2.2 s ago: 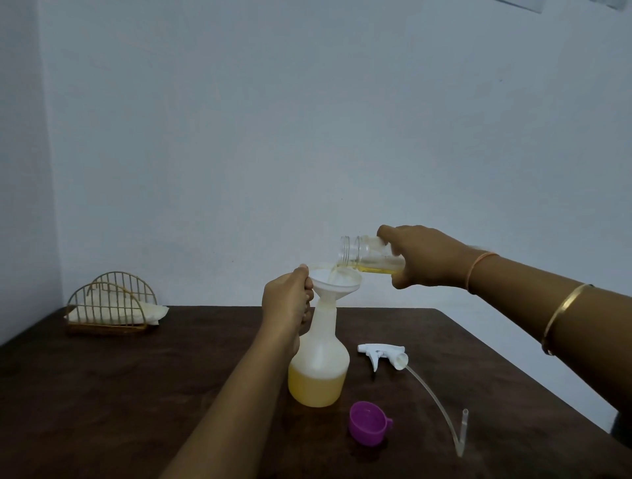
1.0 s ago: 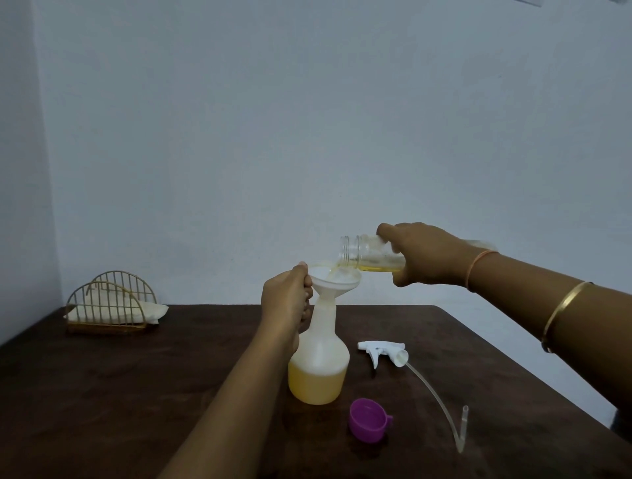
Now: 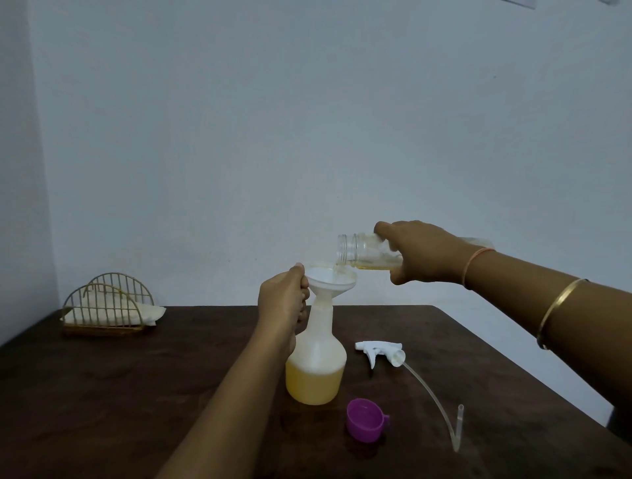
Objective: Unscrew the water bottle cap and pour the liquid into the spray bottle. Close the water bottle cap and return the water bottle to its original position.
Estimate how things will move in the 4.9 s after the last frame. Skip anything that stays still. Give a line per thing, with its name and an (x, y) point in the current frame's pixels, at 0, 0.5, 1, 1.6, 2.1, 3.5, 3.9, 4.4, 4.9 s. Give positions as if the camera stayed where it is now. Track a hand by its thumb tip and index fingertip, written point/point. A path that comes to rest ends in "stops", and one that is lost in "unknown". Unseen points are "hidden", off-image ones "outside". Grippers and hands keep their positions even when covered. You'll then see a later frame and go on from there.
clear water bottle: (397, 253) (392, 252) (397, 260) (397, 266) (404, 278) (333, 374) (326, 376) stops
purple bottle cap: (365, 420) (365, 420) (365, 420) (365, 420) (365, 420) (365, 420) (365, 420) (364, 382) (342, 273)
white plastic funnel: (329, 279) (328, 280) (328, 280) (329, 280) (330, 279) (331, 301) stops
left hand: (301, 270)/(306, 287) (300, 269)/(307, 287) (300, 269)/(306, 287) (300, 270)/(304, 288) (302, 262)/(303, 291) (297, 382)/(284, 367) (354, 457)/(311, 365) (341, 447)/(328, 388) (341, 448)/(325, 387)
right hand: (391, 274)/(378, 238) (386, 274)/(373, 238) (390, 281)/(378, 246) (388, 285)/(381, 252) (376, 267)/(393, 249) (307, 386)/(319, 340) (365, 339)/(354, 336) (347, 390)/(348, 350) (347, 260)/(364, 269)

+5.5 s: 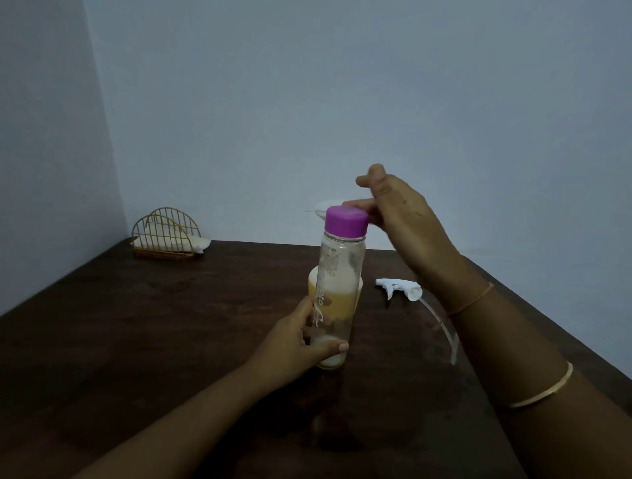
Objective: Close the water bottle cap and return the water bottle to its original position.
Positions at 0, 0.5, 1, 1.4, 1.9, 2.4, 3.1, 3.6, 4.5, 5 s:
clear water bottle: (338, 292) (337, 293) (340, 293) (338, 292) (338, 296) (339, 295) (341, 297) (340, 296) (323, 294) (292, 268)
purple bottle cap: (347, 221) (347, 224) (347, 224) (348, 222) (344, 225) (345, 224) (349, 226) (346, 226) (323, 220) (280, 197)
left hand: (348, 344)/(337, 297) (348, 342)/(338, 296) (348, 343)/(338, 298) (348, 342)/(339, 299) (345, 344)/(336, 297) (345, 345)/(337, 299) (346, 347)/(336, 299) (346, 350)/(338, 297) (345, 347)/(314, 295) (285, 317)/(289, 278)
right hand: (373, 166)/(353, 187) (401, 187)/(383, 191) (415, 196)/(396, 201) (328, 227)/(347, 192) (351, 225)/(339, 201) (342, 238)/(337, 206) (341, 228)/(333, 209) (347, 221)/(340, 192) (326, 244)/(333, 216) (325, 257)/(325, 253)

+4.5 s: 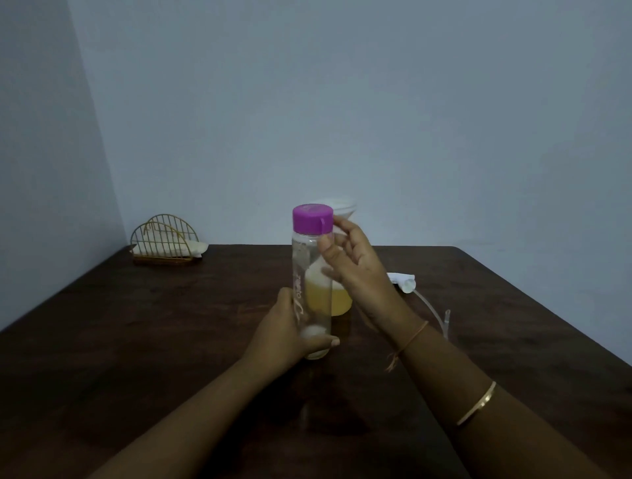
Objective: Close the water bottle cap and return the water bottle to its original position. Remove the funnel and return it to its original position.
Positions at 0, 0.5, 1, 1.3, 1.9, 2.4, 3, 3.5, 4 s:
clear water bottle: (312, 285) (276, 263) (214, 213) (234, 208) (245, 210) (246, 210) (251, 205) stops
purple bottle cap: (313, 218) (269, 199) (184, 166) (222, 167) (240, 174) stops
white plastic funnel: (342, 209) (342, 209) (342, 209) (342, 209) (342, 209) (342, 209) (342, 209) (342, 209) (329, 210)
left hand: (340, 338)/(309, 291) (282, 313)/(284, 276) (235, 247)/(213, 228) (242, 240)/(224, 220) (246, 240)/(234, 222) (244, 239)/(231, 222) (239, 225)/(214, 196) (314, 193)/(311, 214) (308, 206)/(305, 208)
right hand: (316, 241)/(322, 214) (317, 254)/(317, 249) (310, 263)/(330, 248) (315, 267)/(332, 250) (309, 269)/(330, 248) (309, 271)/(330, 247) (309, 270)/(330, 249) (312, 270)/(330, 250) (336, 242)/(355, 214)

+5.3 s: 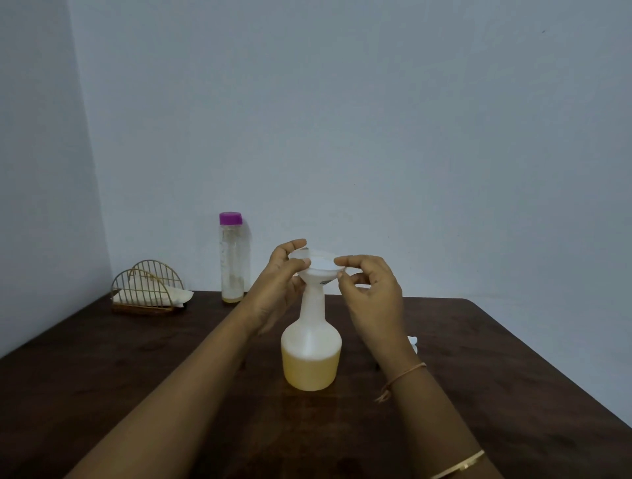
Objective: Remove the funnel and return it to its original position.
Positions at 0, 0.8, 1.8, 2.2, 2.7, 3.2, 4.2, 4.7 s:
white plastic funnel: (318, 267) (317, 267) (313, 267) (313, 255) (310, 263) (314, 268) (307, 258) (319, 252)
left hand: (308, 261)/(310, 242) (303, 256)/(300, 234) (320, 315)/(313, 289) stops
right hand: (342, 272)/(336, 261) (352, 263)/(351, 252) (332, 267)/(335, 277) (342, 254)/(341, 262) (337, 259)/(337, 271) (342, 274)/(339, 283) (334, 252)/(332, 268) (344, 248)/(343, 268)

